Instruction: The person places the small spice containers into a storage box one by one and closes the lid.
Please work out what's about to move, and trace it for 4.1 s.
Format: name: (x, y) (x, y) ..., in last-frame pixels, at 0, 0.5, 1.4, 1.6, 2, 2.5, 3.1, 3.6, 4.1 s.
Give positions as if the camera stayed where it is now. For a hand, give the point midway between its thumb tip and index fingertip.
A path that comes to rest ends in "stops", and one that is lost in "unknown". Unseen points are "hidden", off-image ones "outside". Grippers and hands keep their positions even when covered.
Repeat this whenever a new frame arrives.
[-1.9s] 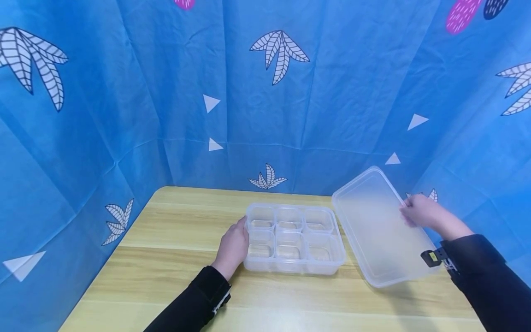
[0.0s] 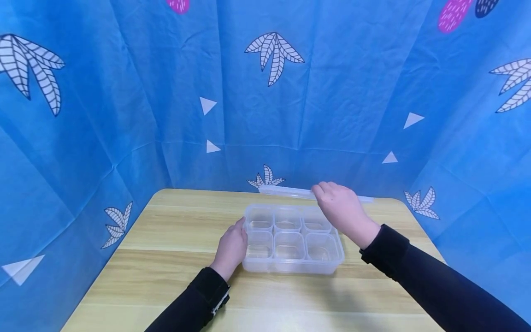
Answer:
translucent plastic lid: (310, 194) (301, 204) (298, 226) (299, 227) (298, 229) stops
right hand: (314, 195) (303, 208) (302, 247) (303, 250) (303, 254) (298, 257) (311, 240) (326, 226) (337, 218)

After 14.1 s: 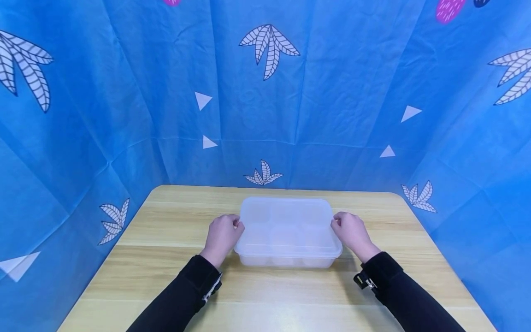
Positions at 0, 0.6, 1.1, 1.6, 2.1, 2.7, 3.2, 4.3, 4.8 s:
left hand: (234, 225) (234, 224) (232, 219) (232, 214) (231, 214) (234, 214) (236, 218) stops

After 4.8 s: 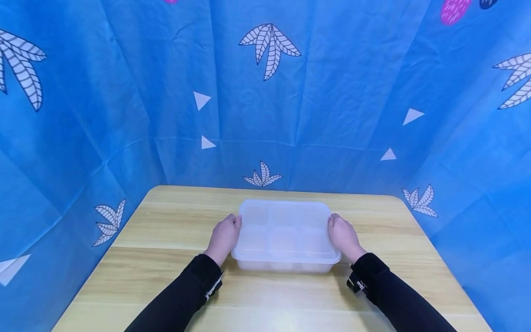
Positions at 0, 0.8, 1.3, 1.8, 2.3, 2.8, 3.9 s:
left hand: (234, 223) (234, 226) (230, 235) (231, 249) (227, 242) (227, 226) (243, 208)
right hand: (326, 217) (326, 216) (323, 210) (313, 205) (318, 211) (326, 225) (325, 267)

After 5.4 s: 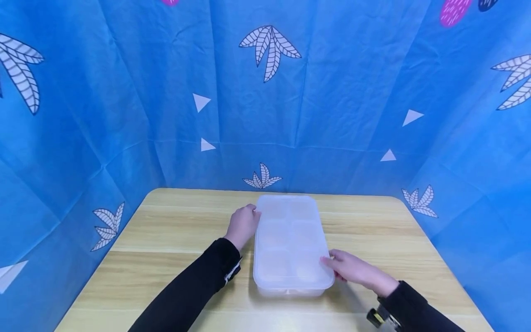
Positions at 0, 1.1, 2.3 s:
left hand: (252, 211) (251, 227) (252, 227)
right hand: (317, 263) (315, 221) (313, 222)

